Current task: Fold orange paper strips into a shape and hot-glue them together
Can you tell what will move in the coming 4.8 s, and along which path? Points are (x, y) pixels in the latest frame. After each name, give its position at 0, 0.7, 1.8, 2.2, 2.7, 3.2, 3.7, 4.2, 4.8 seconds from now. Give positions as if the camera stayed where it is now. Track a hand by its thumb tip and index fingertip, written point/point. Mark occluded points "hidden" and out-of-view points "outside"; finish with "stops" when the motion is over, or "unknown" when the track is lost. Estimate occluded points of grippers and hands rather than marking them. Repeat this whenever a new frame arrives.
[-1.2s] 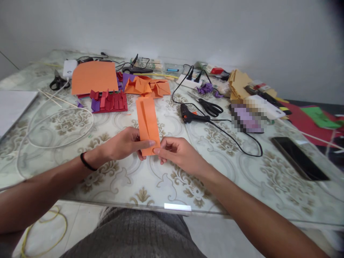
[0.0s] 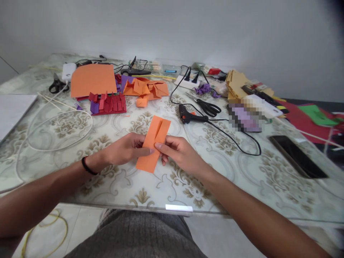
folded orange paper strip: (153, 144) (152, 157) (155, 173) (158, 172) (157, 165) (158, 162) (144, 140) (149, 141) (153, 150)
left hand: (158, 151)/(165, 159) (156, 158)/(157, 164) (158, 159)/(158, 162) (158, 157)/(152, 161) (154, 146)/(149, 150) (153, 141)/(147, 146) (137, 119)/(133, 125) (138, 122)/(134, 127) (147, 143)/(148, 145)
right hand: (154, 144)/(157, 152) (156, 144)/(164, 150) (154, 145)/(160, 152) (154, 144)/(159, 149) (150, 151)/(160, 155) (154, 146)/(159, 150) (157, 146)/(164, 148) (165, 136)/(166, 135) (160, 147)/(161, 149)

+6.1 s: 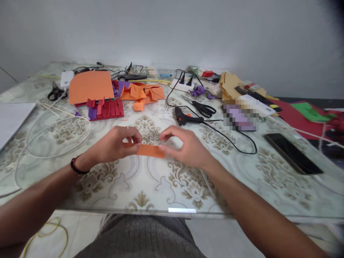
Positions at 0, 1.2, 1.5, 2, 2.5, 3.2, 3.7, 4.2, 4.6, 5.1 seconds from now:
folded orange paper strip: (150, 150) (160, 145) (159, 134) (148, 149) (146, 154) (150, 164) (148, 150) (152, 148) stops
left hand: (137, 145)/(138, 147) (131, 137)/(129, 138) (145, 135)/(145, 142) (151, 142)/(151, 144) (148, 142)/(147, 147) (148, 144)/(144, 149) (145, 141)/(142, 144) (148, 143)/(143, 151) (149, 144)/(144, 156) (149, 148)/(146, 158)
right hand: (160, 146)/(161, 143) (164, 140)/(166, 144) (163, 133)/(165, 135) (149, 153)/(159, 147) (155, 157)/(143, 156) (151, 166)/(142, 170) (151, 165)/(149, 167) (154, 146)/(162, 155) stops

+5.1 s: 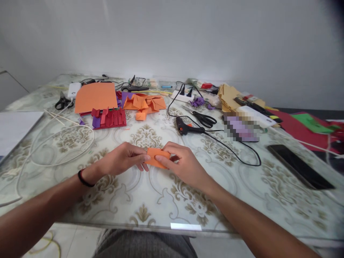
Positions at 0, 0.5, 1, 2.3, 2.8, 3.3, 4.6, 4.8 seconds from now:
folded orange paper strip: (157, 158) (157, 151) (157, 153) (155, 155) (155, 156) (155, 156) (154, 150) (153, 150)
left hand: (151, 158)/(148, 168) (148, 151)/(146, 163) (149, 152)/(147, 164) (148, 150)/(153, 147) (147, 150)/(152, 147) (147, 150)/(152, 147) (147, 154)/(151, 152) (146, 154)/(150, 150)
right hand: (156, 156)/(165, 164) (162, 148)/(161, 149) (161, 148)/(164, 152) (162, 147)/(163, 155) (163, 147)/(166, 157) (162, 147)/(164, 155) (158, 151)/(166, 162) (158, 152)/(162, 163)

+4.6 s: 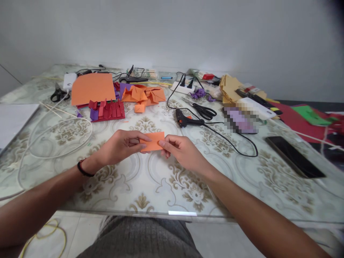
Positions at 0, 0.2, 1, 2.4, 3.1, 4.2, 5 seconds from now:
folded orange paper strip: (153, 142) (151, 141) (147, 148) (138, 153) (146, 161) (148, 164) (142, 161)
left hand: (146, 145)/(150, 143) (145, 146)/(149, 142) (148, 149)/(138, 156) (144, 141)/(136, 152) (150, 151)/(151, 153) (150, 154)/(150, 157) (143, 149)/(142, 154)
right hand: (157, 142)/(164, 153) (156, 143)/(161, 154) (157, 144)/(159, 155) (157, 152)/(160, 153) (153, 152)/(154, 154) (153, 155)/(155, 156) (158, 156)/(159, 155)

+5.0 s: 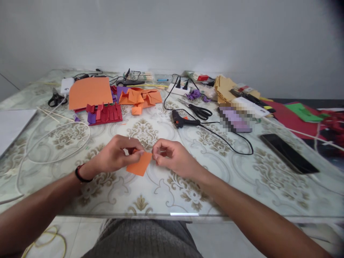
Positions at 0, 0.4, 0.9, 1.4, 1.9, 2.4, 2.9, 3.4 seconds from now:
folded orange paper strip: (139, 163) (144, 163) (146, 165) (148, 164) (149, 161) (144, 163) (138, 152) (152, 160)
left hand: (140, 151)/(139, 156) (146, 153)/(146, 157) (143, 158)/(145, 159) (140, 157)/(142, 158) (144, 152)/(145, 152) (147, 156)/(148, 161) (140, 142)/(138, 148) (149, 155)/(146, 160)
right hand: (154, 158)/(156, 156) (150, 154)/(152, 154) (150, 158)/(150, 159) (151, 158)/(153, 158) (153, 153)/(156, 154) (153, 158)/(153, 158) (157, 151)/(158, 151) (151, 152)/(153, 154)

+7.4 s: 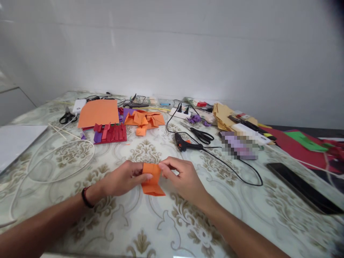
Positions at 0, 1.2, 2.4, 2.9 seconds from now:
folded orange paper strip: (152, 179) (151, 175) (143, 173) (147, 177)
left hand: (151, 175)/(145, 181) (145, 167)/(154, 177) (153, 169)/(146, 170) (156, 179)/(155, 178)
right hand: (160, 164)/(160, 173) (160, 170)/(154, 177) (155, 173)/(152, 174) (155, 178)/(145, 164)

